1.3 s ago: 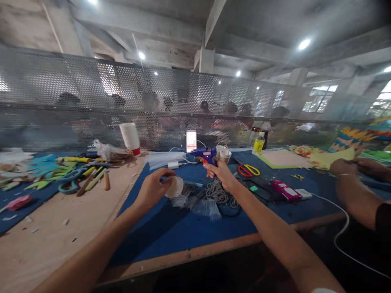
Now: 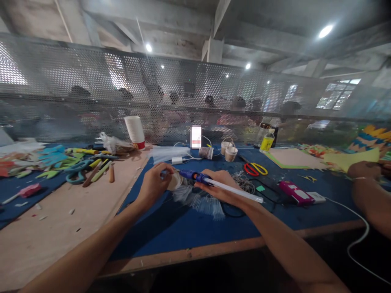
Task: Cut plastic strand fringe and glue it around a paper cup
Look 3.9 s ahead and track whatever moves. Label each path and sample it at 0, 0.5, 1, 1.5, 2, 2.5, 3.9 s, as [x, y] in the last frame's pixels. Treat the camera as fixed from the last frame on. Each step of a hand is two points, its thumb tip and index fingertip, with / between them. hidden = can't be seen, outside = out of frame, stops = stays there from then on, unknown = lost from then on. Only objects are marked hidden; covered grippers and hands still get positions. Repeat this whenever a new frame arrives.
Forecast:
blue hot glue gun: [195, 177] [191, 184] [190, 185] [190, 185] [192, 185] [193, 184] [221, 154]
right hand: [197, 186]/[199, 180] [197, 191]/[198, 183] [196, 193]/[198, 184] [198, 192]/[200, 185] [199, 190]/[203, 184] [200, 190]/[204, 184] [218, 158]/[219, 157]

